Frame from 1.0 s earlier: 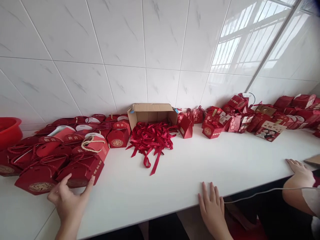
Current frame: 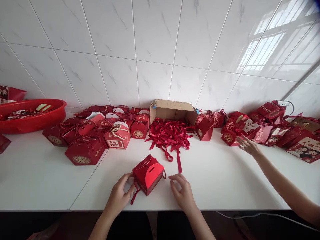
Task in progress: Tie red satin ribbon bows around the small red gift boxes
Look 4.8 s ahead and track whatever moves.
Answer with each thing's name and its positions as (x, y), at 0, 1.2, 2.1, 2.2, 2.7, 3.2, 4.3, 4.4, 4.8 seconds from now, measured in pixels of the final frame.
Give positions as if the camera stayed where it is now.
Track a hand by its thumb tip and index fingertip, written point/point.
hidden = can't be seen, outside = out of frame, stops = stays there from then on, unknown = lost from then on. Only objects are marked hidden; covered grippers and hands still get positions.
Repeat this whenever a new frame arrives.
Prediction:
small red gift box with red cord handle: (149, 175) (159, 178) (163, 182) (163, 183) (160, 181) (159, 186) (162, 181) stops
red satin ribbon: (178, 159) (190, 168) (194, 167) (193, 167) (190, 176) (167, 169) (155, 174) (157, 174) (160, 171)
left hand: (134, 183)/(135, 175) (154, 176)/(155, 161) (159, 172)/(163, 173) (159, 169)/(163, 169) (152, 175)/(152, 172) (146, 172)/(145, 172) (127, 179)/(125, 184) (140, 188)/(139, 200) (136, 163)/(141, 159)
right hand: (173, 181)/(168, 178) (192, 170)/(193, 171) (170, 173)/(172, 171) (169, 172)/(170, 164) (220, 170)/(213, 175) (160, 174)/(161, 182) (183, 180)/(183, 194) (177, 187)/(174, 201) (177, 178)/(175, 170)

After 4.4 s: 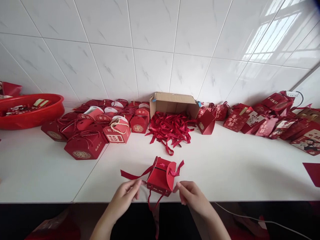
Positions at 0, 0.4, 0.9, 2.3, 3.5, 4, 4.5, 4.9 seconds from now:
red satin ribbon: (158, 168) (160, 165) (163, 166) (162, 168) (164, 166) (167, 150) (164, 154) (164, 146)
left hand: (140, 181)/(139, 192) (135, 157)/(141, 153) (134, 158)/(137, 156) (149, 139)/(154, 136) (147, 136)/(150, 132) (167, 150)/(168, 154) (161, 146)/(160, 157) (160, 149)/(164, 152)
right hand: (178, 181)/(174, 193) (177, 172)/(175, 163) (184, 166)/(185, 165) (182, 135)/(175, 142) (193, 138)/(189, 141) (173, 148)/(170, 151) (172, 153)/(164, 155) (176, 148)/(168, 143)

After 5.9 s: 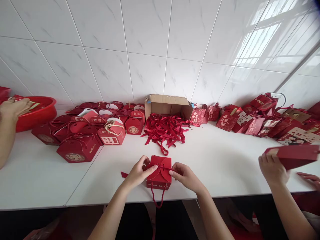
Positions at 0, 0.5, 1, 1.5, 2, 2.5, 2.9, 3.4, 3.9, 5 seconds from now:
red satin ribbon: (161, 167) (161, 170) (169, 164) (166, 163) (163, 166) (160, 167) (165, 163) (162, 165) stops
left hand: (157, 165)/(152, 166) (152, 164)/(143, 172) (172, 166)/(173, 166) (160, 161)/(162, 162) (153, 165)/(154, 160) (148, 166)/(138, 177) (170, 160)/(172, 162) (159, 169)/(158, 164) (157, 165)/(156, 166) (158, 168)/(158, 165)
right hand: (169, 171)/(174, 176) (175, 169)/(177, 178) (176, 164)/(170, 166) (169, 167)/(165, 166) (163, 164)/(161, 167) (163, 165)/(159, 168) (158, 173)/(157, 175) (161, 166)/(159, 176) (161, 166)/(158, 168) (160, 171)/(159, 170)

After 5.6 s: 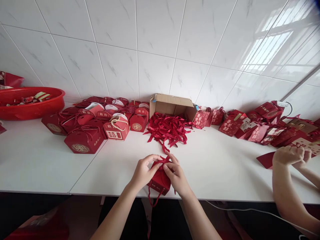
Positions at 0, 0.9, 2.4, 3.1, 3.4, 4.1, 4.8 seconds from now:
red satin ribbon: (164, 163) (163, 169) (159, 171) (160, 172) (158, 170) stops
left hand: (161, 162)/(162, 160) (158, 166)/(161, 167) (153, 170)/(155, 171) (156, 171)/(160, 175) (154, 167)/(157, 170) (157, 168)/(155, 169) (158, 169)/(153, 170)
right hand: (164, 165)/(163, 175) (174, 168)/(169, 165) (171, 168)/(159, 169) (170, 171)/(160, 171) (171, 171)/(158, 167) (171, 173)/(160, 173) (171, 166)/(162, 164)

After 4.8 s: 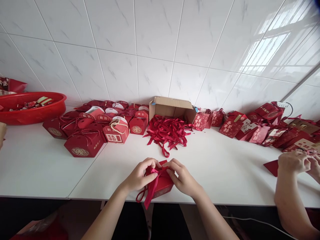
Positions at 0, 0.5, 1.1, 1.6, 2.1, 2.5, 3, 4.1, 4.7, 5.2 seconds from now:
red satin ribbon: (158, 173) (155, 176) (158, 176) (161, 178) (163, 178) (163, 179) (163, 180) (164, 181) (163, 180) (163, 183)
left hand: (157, 173)/(152, 174) (161, 173)/(158, 173) (161, 172)/(153, 176) (162, 177)/(156, 176) (164, 174)/(157, 178) (164, 177)/(154, 179) (159, 171)/(156, 179) (166, 179)/(162, 182) (163, 174)/(157, 180) (133, 176)/(130, 170)
right hand: (170, 170)/(161, 168) (169, 172)/(167, 171) (169, 172)/(168, 172) (171, 171)/(172, 171) (174, 171)/(167, 173) (176, 170)/(168, 172) (176, 173)/(172, 169) (173, 168)/(177, 180) (175, 170)/(177, 182) (178, 210)/(181, 171)

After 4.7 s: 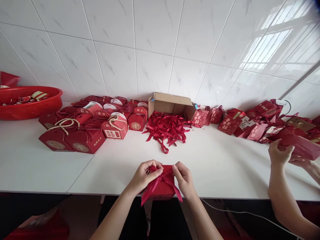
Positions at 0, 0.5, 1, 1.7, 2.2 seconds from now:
small red gift box with red cord handle: (162, 183) (162, 183) (193, 162) (257, 138) (257, 138)
red satin ribbon: (162, 175) (162, 178) (195, 157) (261, 135) (261, 135)
left hand: (162, 169)/(156, 175) (132, 171)/(129, 165) (132, 175)/(131, 169) (132, 173)/(131, 167) (124, 128)/(103, 120)
right hand: (174, 165)/(176, 177) (176, 204)/(180, 167) (187, 171)/(211, 162) (198, 171)/(206, 167) (197, 171)/(206, 167)

